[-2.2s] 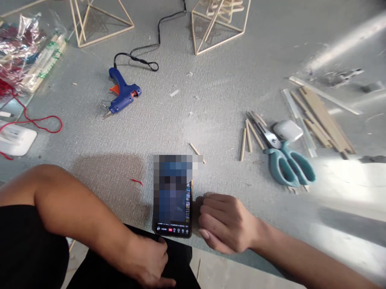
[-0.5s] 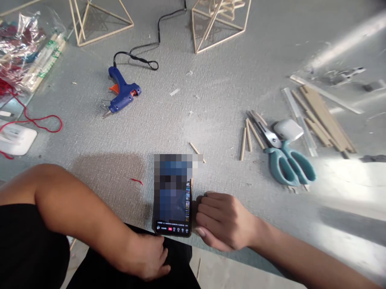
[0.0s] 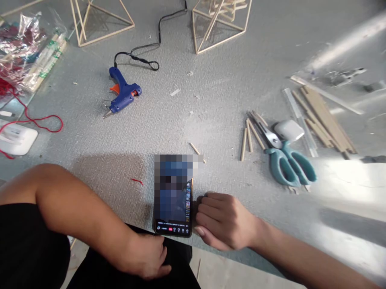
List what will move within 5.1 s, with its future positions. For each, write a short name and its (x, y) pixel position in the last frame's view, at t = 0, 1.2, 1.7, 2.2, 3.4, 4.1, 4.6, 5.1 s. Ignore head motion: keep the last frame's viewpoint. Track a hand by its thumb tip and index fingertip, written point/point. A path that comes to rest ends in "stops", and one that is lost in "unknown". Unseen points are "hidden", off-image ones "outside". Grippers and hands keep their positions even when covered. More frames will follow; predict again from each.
left hand: (151, 264)/(170, 267) (149, 258)/(168, 252) (150, 261)/(167, 260) (153, 235)/(166, 227) unknown

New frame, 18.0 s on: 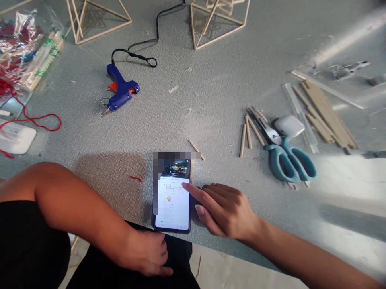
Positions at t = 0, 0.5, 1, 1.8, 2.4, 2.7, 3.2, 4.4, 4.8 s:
left hand: (157, 262)/(174, 270) (157, 260)/(171, 266) (155, 260)/(171, 266) (153, 259)/(172, 264) (152, 257)/(171, 264) (152, 259)/(171, 265) stops
right hand: (199, 205)/(184, 184) (200, 199)/(189, 171) (199, 199)/(188, 171) (198, 200)/(187, 176) stops

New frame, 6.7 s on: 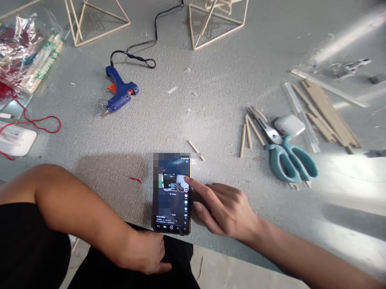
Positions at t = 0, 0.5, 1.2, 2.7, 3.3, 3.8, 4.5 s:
left hand: (149, 260)/(171, 265) (149, 258)/(169, 262) (149, 258)/(171, 264) (151, 257)/(171, 262) (149, 260)/(171, 262) (151, 258)/(171, 263) (157, 248)/(169, 252)
right hand: (197, 202)/(187, 180) (197, 202)/(187, 180) (197, 202)/(186, 180) (197, 203)/(183, 184) (197, 203)/(186, 182) (197, 199)/(187, 174) (194, 178)/(187, 160)

